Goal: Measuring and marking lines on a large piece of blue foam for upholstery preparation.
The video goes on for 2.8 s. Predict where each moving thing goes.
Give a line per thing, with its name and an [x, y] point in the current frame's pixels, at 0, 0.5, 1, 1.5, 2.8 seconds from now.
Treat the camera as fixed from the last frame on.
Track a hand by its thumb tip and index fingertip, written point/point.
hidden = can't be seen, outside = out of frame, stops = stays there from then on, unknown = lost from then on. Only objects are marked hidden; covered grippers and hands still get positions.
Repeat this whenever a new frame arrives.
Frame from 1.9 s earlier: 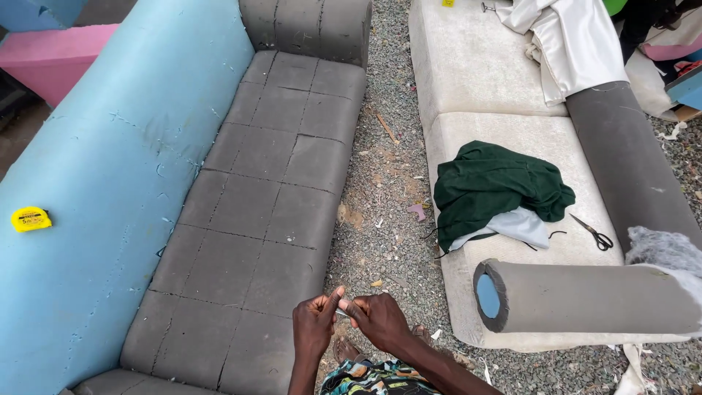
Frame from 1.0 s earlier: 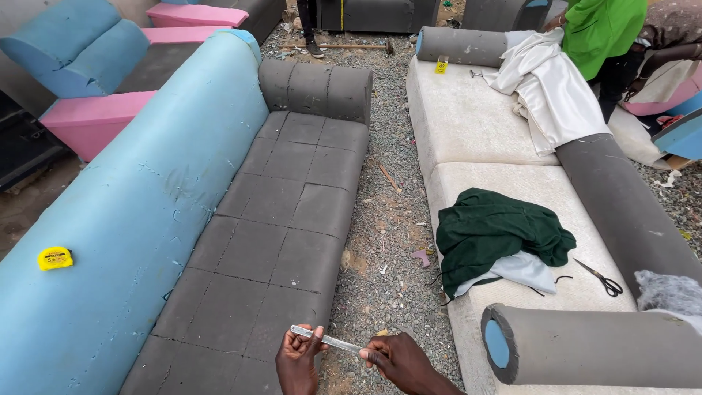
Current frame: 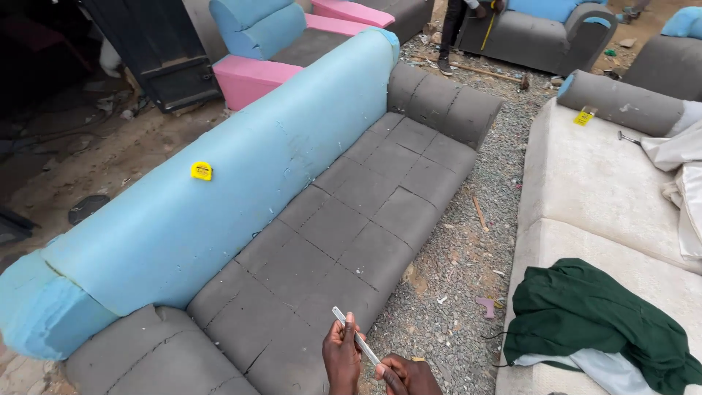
long thin blade with wrapped handle: [364, 348] [375, 344] [372, 331] [381, 328] [363, 355]
left hand: [350, 313]/[359, 333] [364, 316]/[367, 329] [357, 304]/[362, 330] [383, 324]/[384, 322] [299, 326]/[309, 336]

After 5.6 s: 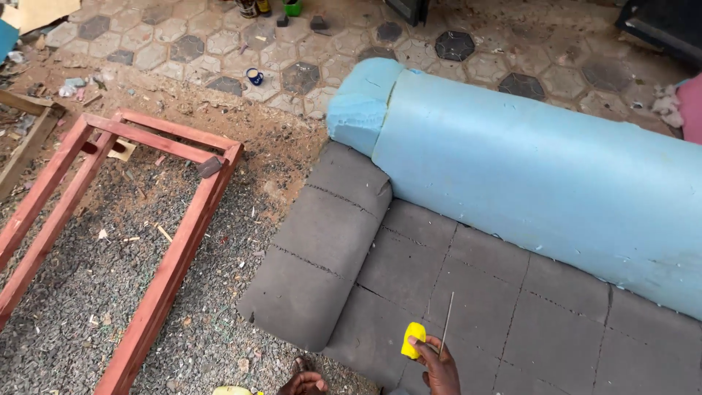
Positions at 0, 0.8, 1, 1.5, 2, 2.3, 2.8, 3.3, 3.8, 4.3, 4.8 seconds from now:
yellow tape measure: [414, 340] [31, 269] [50, 263] [148, 218] [203, 106] [207, 56] [206, 43] outside outside outside outside
long thin blade with wrapped handle: [445, 332] [117, 273] [91, 253] [247, 200] [286, 98] [289, 80] [247, 68] [241, 51] [254, 24] outside outside
right hand: [412, 329]/[419, 335] [95, 315]/[129, 274] [81, 288]/[95, 259] [238, 195]/[240, 196] [303, 83]/[298, 87] [311, 64]/[303, 68] [267, 56]/[266, 62] [244, 39]/[270, 49] [260, 17]/[259, 19] outside outside

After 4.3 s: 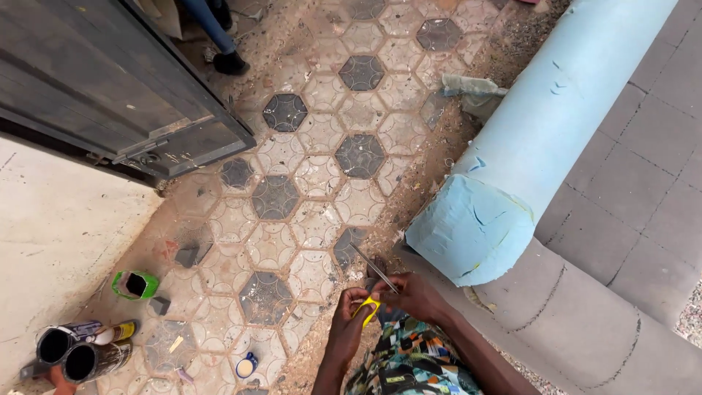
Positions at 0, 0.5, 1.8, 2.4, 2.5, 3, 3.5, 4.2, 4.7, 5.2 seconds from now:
yellow tape measure: [367, 309] [363, 193] [391, 329] outside outside outside outside outside outside outside
long thin blade with wrapped handle: [378, 271] [424, 157] outside outside outside outside outside outside outside outside
left hand: [372, 303]/[371, 299] [369, 198]/[368, 203] [397, 333]/[387, 322] outside outside outside outside outside outside outside
right hand: [373, 299]/[372, 299] [404, 177]/[408, 178] outside outside outside outside outside outside outside outside

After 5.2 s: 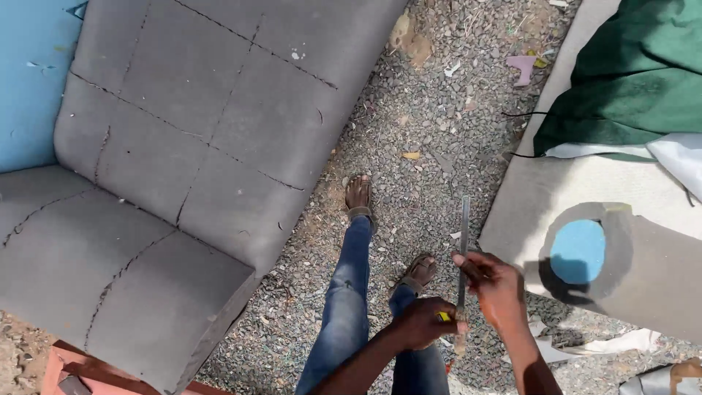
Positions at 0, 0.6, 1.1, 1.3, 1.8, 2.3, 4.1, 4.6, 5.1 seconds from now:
yellow tape measure: [444, 317] hidden hidden hidden [390, 221] [252, 144] hidden hidden [361, 110]
long thin blade with wrapped handle: [462, 280] [462, 313] [439, 269] [428, 249] [406, 207] [279, 133] hidden hidden [251, 6]
left hand: [463, 324]/[447, 326] [372, 182]/[369, 183] [370, 200]/[366, 197] [378, 241]/[373, 240] [401, 220]/[397, 223] [268, 136]/[267, 144] unknown
right hand: [457, 260]/[462, 251] [355, 114]/[355, 115] [355, 113]/[354, 109] [360, 120]/[356, 112] [436, 171]/[443, 174] [497, 123]/[516, 120] unknown

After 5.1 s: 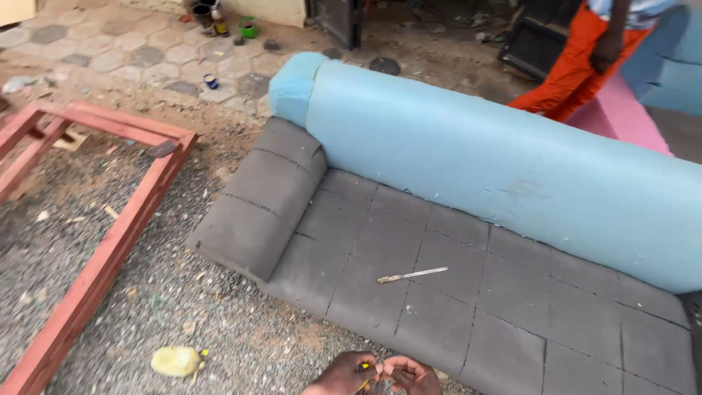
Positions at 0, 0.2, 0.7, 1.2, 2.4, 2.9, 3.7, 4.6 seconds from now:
yellow tape measure: [365, 366] [310, 365] [196, 339] [61, 281] [137, 37] outside outside outside
left hand: [376, 365]/[374, 370] [324, 374]/[323, 376] [209, 339]/[211, 340] [78, 263]/[86, 270] [140, 38]/[142, 43] outside/[197, 3] outside outside
right hand: [378, 352]/[376, 355] [331, 368]/[334, 361] [214, 332]/[211, 341] [80, 259]/[83, 269] [146, 43]/[148, 45] [201, 6]/[202, 14] outside outside

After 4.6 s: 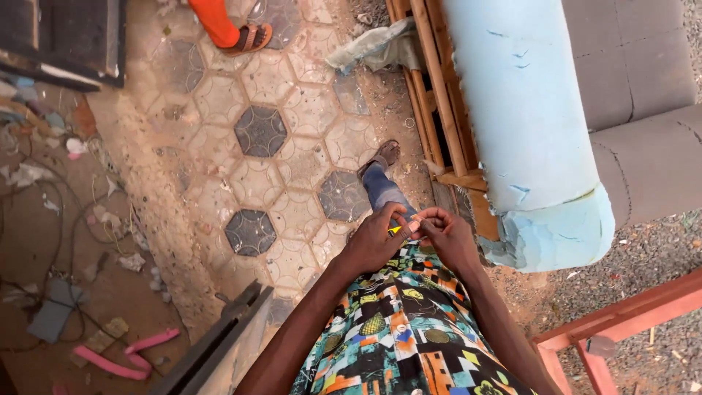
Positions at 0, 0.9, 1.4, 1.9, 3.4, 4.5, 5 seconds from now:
yellow tape measure: [395, 229] outside outside outside outside outside outside
left hand: [415, 225]/[406, 212] [498, 4]/[477, 9] outside outside outside outside outside
right hand: [417, 220]/[417, 218] [482, 35]/[475, 39] outside outside outside [540, 49]/[533, 57] unknown

